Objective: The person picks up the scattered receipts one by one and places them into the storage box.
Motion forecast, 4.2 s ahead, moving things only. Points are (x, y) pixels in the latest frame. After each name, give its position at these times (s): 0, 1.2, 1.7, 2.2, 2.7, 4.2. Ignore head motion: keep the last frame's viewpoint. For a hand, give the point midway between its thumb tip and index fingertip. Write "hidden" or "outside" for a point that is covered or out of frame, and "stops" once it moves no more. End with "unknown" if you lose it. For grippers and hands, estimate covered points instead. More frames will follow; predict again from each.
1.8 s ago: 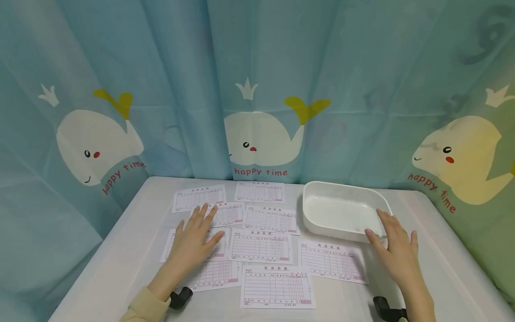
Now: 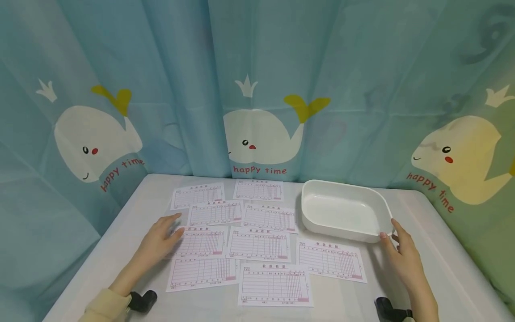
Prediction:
pink-printed paper receipt: (194, 242) (194, 242) (194, 242) (194, 242) (194, 242) (184, 247)
left hand: (179, 223) (174, 230) (174, 231) (174, 232) (172, 230) (153, 236)

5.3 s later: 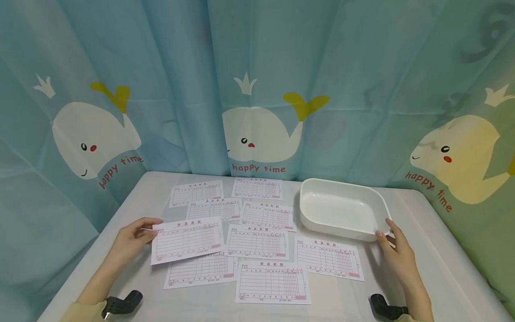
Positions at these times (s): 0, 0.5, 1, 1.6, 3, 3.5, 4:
pink-printed paper receipt: (188, 240) (193, 235) (205, 224) (231, 215) (280, 209) (296, 208) (310, 206)
left hand: (157, 229) (164, 221) (172, 213) (199, 205) (250, 197) (266, 194) (281, 193)

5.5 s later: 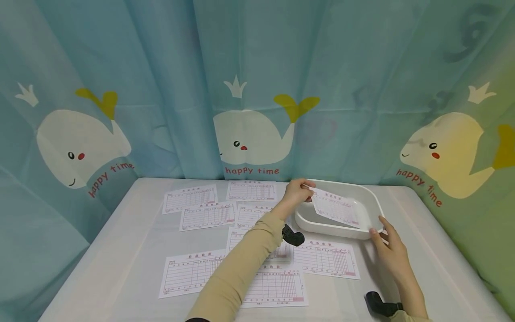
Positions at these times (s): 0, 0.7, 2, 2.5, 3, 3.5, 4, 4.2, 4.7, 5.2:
left hand: (314, 190) (313, 188) (302, 187) (289, 197) (272, 210) (256, 220) (238, 229) (231, 235) (211, 243) (190, 247)

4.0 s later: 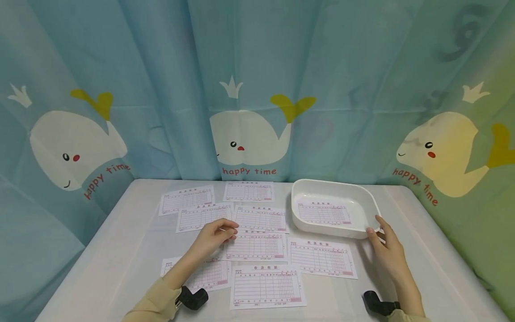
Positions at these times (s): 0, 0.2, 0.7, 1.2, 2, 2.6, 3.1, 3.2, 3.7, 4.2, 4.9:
pink-printed paper receipt: (201, 275) (201, 275) (201, 275) (201, 275) (201, 275) (201, 275) (194, 274) (194, 274) (194, 274) (190, 271) (182, 269)
left hand: (235, 230) (228, 235) (208, 244) (187, 248) (170, 261) (171, 265) (170, 266) (170, 266) (169, 263) (161, 256) (149, 253)

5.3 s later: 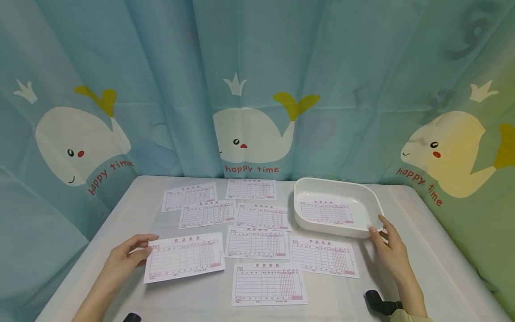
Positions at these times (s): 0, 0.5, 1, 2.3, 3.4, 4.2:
pink-printed paper receipt: (186, 257) (208, 242) (224, 231) (270, 213) (313, 207) (329, 203)
left hand: (152, 244) (174, 229) (191, 218) (239, 200) (284, 192) (304, 187)

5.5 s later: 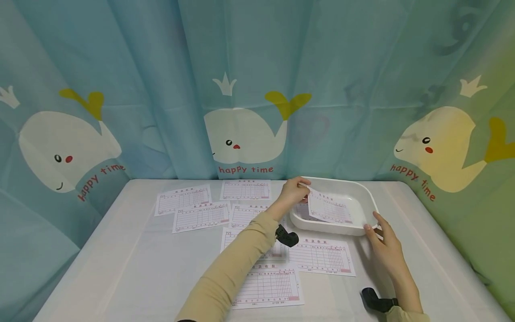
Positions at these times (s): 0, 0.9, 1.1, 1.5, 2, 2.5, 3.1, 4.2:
left hand: (309, 188) (307, 185) (305, 186) (295, 190) (279, 196) (265, 199) (239, 193) (189, 194)

